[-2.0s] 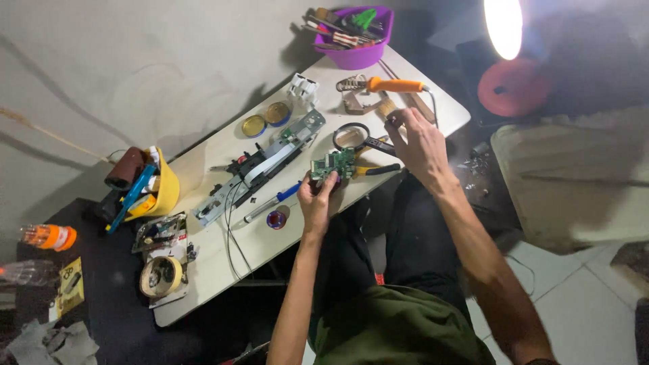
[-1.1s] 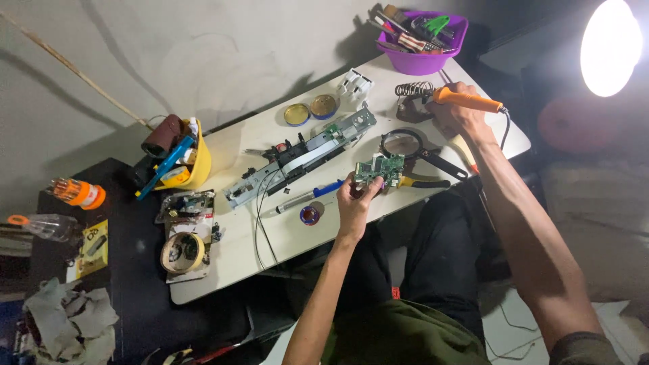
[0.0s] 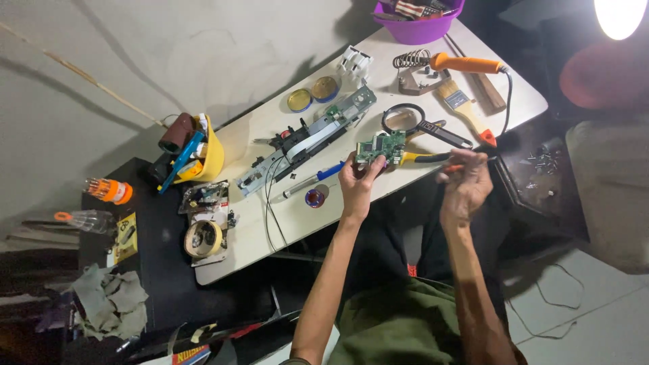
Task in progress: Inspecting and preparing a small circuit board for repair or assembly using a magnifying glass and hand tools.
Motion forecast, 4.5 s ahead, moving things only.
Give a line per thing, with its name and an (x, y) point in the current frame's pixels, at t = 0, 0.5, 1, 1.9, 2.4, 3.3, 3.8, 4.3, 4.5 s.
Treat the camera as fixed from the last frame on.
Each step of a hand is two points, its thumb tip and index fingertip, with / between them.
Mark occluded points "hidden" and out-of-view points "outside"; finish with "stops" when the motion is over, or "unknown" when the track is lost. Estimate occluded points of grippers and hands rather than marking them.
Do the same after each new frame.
green circuit board: (380, 148) (380, 149) (377, 148) (345, 89) (222, 3) (316, 135) (351, 200) stops
thin orange-handled screwdriver: (452, 168) (425, 175) (430, 176) hidden hidden hidden (433, 115) stops
left hand: (385, 155)/(374, 151) (391, 155)/(378, 155) (385, 155)/(373, 156) (343, 108)/(332, 106) (240, 36)/(227, 34) (320, 149)/(309, 146) (359, 216)/(347, 213) (353, 217)/(343, 214) (354, 217)/(344, 214)
right hand: (484, 157)/(453, 150) (416, 172)/(425, 167) (422, 170)/(422, 168) (426, 198)/(429, 216) (430, 206)/(424, 200) (434, 177)/(421, 167) (437, 123)/(438, 116) (427, 126)/(432, 121) (423, 143)/(431, 128)

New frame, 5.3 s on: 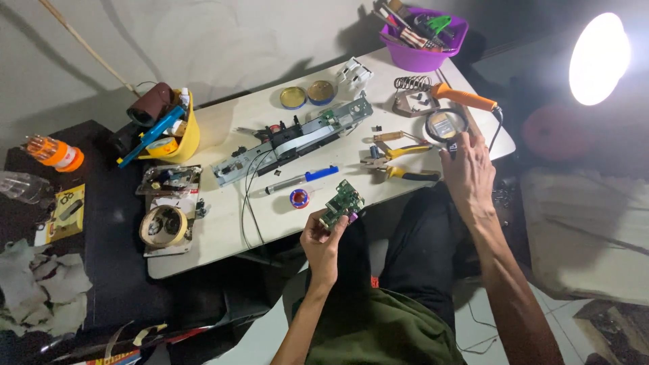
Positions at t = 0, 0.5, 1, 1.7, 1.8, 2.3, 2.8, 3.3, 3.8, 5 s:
green circuit board: (342, 203) (330, 179) (333, 170) (373, 158) stops
black cylindrical capacitor: (374, 152) hidden hidden (399, 178) (395, 175) stops
left hand: (347, 219)/(337, 216) (339, 192)/(326, 192) (340, 183)/(325, 181) (379, 167)/(366, 161) (380, 167)/(367, 162) (379, 169)/(366, 160) (377, 171)/(364, 159) (380, 172)/(369, 161) (380, 174)/(372, 162) (376, 177)/(369, 167)
right hand: (443, 152)/(454, 143) (374, 151)/(384, 149) (368, 150)/(378, 143) (392, 181)/(404, 170) (392, 182)/(402, 170) (394, 181)/(404, 169) (393, 182)/(403, 170) (395, 182)/(403, 171) stops

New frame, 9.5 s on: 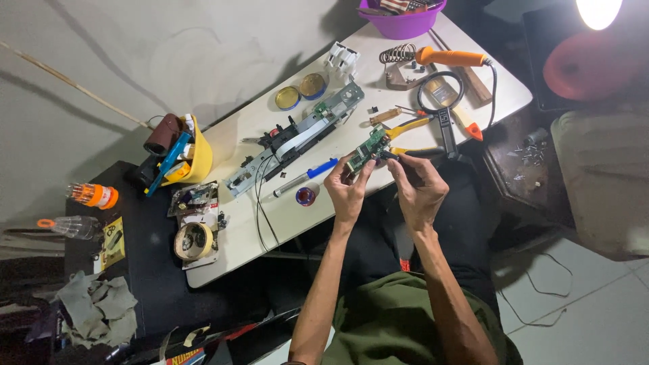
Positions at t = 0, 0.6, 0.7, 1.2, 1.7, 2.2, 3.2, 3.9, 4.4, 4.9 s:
green circuit board: (367, 148) (370, 152) (368, 151) (357, 145) (352, 145) (359, 145) (347, 143) (338, 146) (331, 160) (332, 162)
black cylindrical capacitor: (387, 156) (387, 155) (387, 156) (396, 156) (385, 160) (384, 157) (382, 149) (377, 151) (372, 135) (348, 130)
left hand: (373, 162)/(361, 155) (378, 162)/(368, 153) (375, 160)/(365, 151) (363, 156)/(348, 148) (360, 158)/(344, 153) (362, 158)/(345, 150) (341, 157)/(341, 145) (322, 156)/(339, 166) (322, 158)/(341, 188) (323, 162)/(332, 190)
right hand: (391, 161)/(400, 154) (388, 160)/(397, 155) (391, 160)/(400, 155) (395, 162)/(405, 153) (385, 165)/(392, 154) (384, 165)/(392, 154) (384, 154)/(385, 137) (375, 159)/(379, 145) (369, 141)/(366, 126) (363, 128)/(360, 122)

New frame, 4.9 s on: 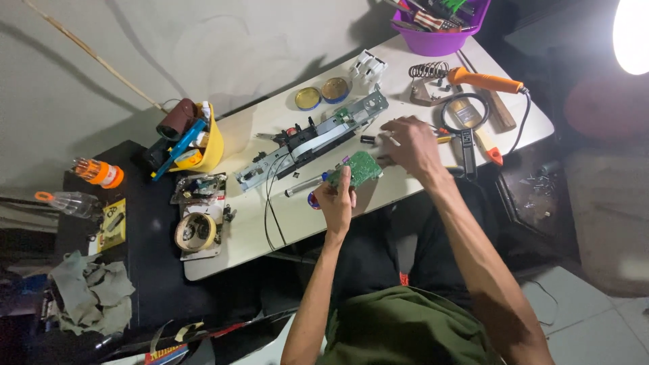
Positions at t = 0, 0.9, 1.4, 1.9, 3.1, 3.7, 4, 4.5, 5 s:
green circuit board: (356, 169) (367, 171) (372, 176) stops
thin orange-handled screwdriver: (438, 129) (429, 118) (427, 173) (416, 193) (401, 190) stops
left hand: (347, 169)/(353, 198) (369, 173)/(367, 183) (375, 177)/(376, 196) (373, 175)/(377, 202) (376, 173)/(377, 203) (369, 173)/(373, 200) (375, 172)/(375, 196) (375, 170)/(372, 201) (375, 170)/(369, 203)
right hand: (386, 139)/(383, 132) (432, 120)/(433, 115) (426, 170)/(428, 167) (399, 185)/(406, 180) (394, 189)/(398, 185) stops

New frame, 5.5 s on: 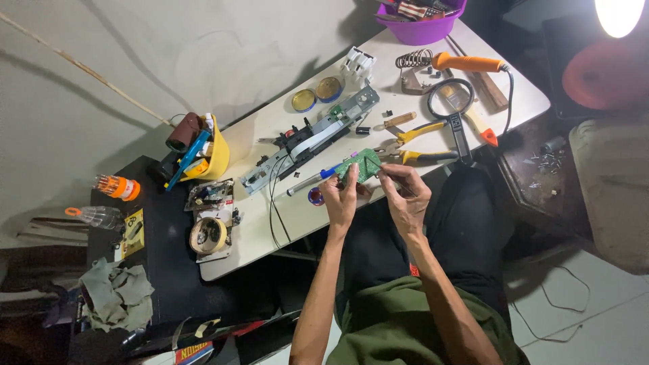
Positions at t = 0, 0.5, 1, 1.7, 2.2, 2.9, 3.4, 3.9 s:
thin orange-handled screwdriver: (390, 175) (389, 175) (390, 176) (392, 175) (406, 167) (399, 176) (397, 179) (393, 179)
left hand: (359, 163)/(357, 194) (360, 165)/(357, 191) (362, 164)/(359, 188) (355, 170)/(354, 176) (358, 170)/(357, 174) (354, 157)/(350, 158) (356, 160)/(354, 186) (355, 161)/(351, 191)
right hand: (381, 173)/(385, 168) (380, 174)/(384, 168) (380, 174)/(384, 167) (381, 172)/(385, 165) (395, 165)/(404, 160) (383, 173)/(389, 166) (382, 178)/(387, 173) (380, 177)/(386, 175)

